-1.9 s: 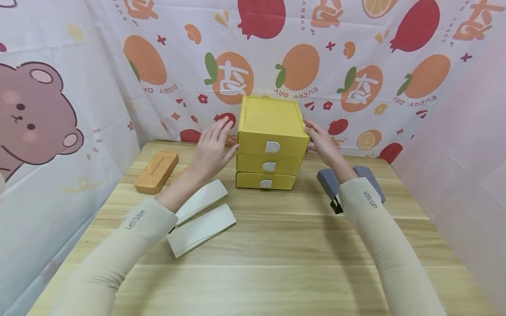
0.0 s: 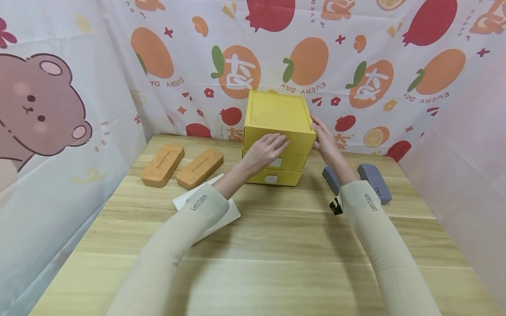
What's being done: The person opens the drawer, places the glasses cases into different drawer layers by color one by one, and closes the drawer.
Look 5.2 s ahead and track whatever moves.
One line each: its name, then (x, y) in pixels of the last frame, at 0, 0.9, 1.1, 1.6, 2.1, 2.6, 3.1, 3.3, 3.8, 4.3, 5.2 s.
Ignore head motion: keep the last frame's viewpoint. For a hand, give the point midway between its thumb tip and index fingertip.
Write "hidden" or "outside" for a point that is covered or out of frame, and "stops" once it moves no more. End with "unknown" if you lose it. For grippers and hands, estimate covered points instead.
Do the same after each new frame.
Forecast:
yellow drawer with white handle: (279, 140) (279, 142) (279, 143) (280, 146) (280, 147) (280, 148) (280, 150) (281, 151) (281, 153) stops
left hand: (271, 142) (271, 146) (272, 149) (272, 156) (272, 158) (272, 160) (274, 166) (275, 168) (275, 171) (276, 175) (275, 178)

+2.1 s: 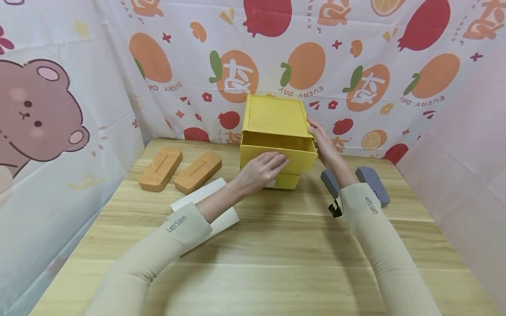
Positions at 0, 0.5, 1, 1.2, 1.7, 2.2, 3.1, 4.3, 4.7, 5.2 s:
yellow drawer with white handle: (278, 150) (278, 151) (278, 154) (279, 154) (279, 156) (279, 158) (279, 159) (280, 161) stops
left hand: (271, 161) (271, 164) (272, 169) (274, 172) (273, 175) (274, 178) (274, 182) (275, 189) (275, 192) (274, 196)

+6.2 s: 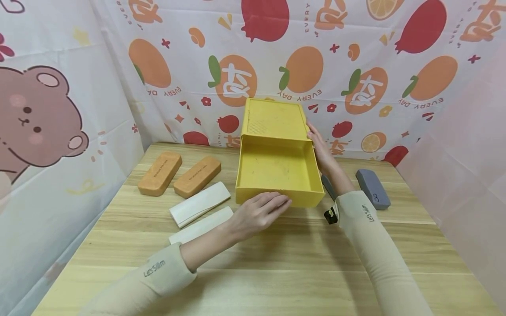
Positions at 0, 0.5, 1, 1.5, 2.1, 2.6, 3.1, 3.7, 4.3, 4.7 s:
left hand: (273, 205) (273, 206) (274, 207) (263, 201) (207, 158) (192, 176) (187, 201) (189, 203) stops

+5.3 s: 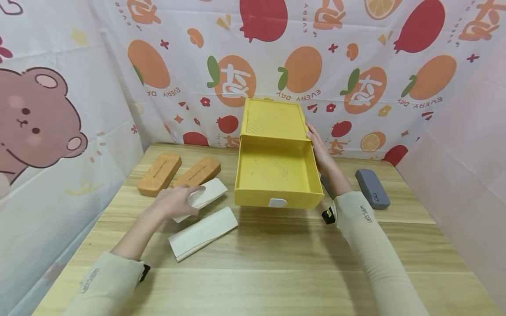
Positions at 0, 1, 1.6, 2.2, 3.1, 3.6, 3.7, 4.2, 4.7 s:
white glasses case: (198, 199) (196, 170) (203, 159) (233, 158) (265, 159) (275, 166) (278, 168) (275, 175) (274, 174)
left hand: (187, 200) (183, 174) (189, 162) (218, 164) (252, 163) (264, 172) (266, 174) stops

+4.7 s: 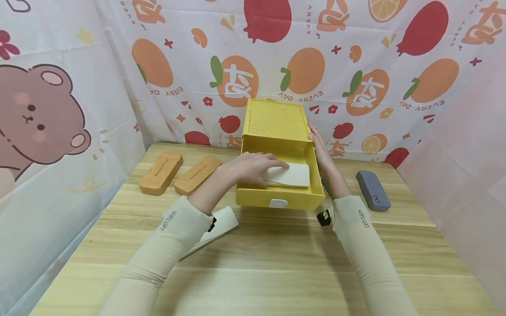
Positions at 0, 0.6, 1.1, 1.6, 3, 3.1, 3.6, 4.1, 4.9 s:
white glasses case: (276, 174) (276, 173) (276, 170) (275, 161) (274, 158) stops
left hand: (265, 176) (268, 181) (266, 178) (264, 168) (261, 161) (261, 160) (236, 149) (200, 181) (198, 230)

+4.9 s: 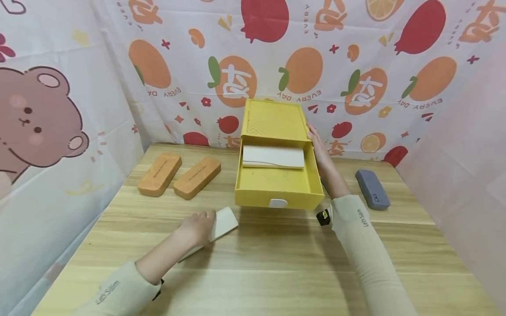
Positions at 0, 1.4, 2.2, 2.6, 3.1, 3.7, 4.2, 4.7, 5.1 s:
white glasses case: (206, 232) (209, 222) (198, 186) (205, 170) (229, 161) (254, 161) (273, 163) (279, 171) (282, 178)
left hand: (197, 231) (199, 222) (186, 185) (188, 168) (216, 160) (244, 162) (265, 163) (273, 171) (273, 178)

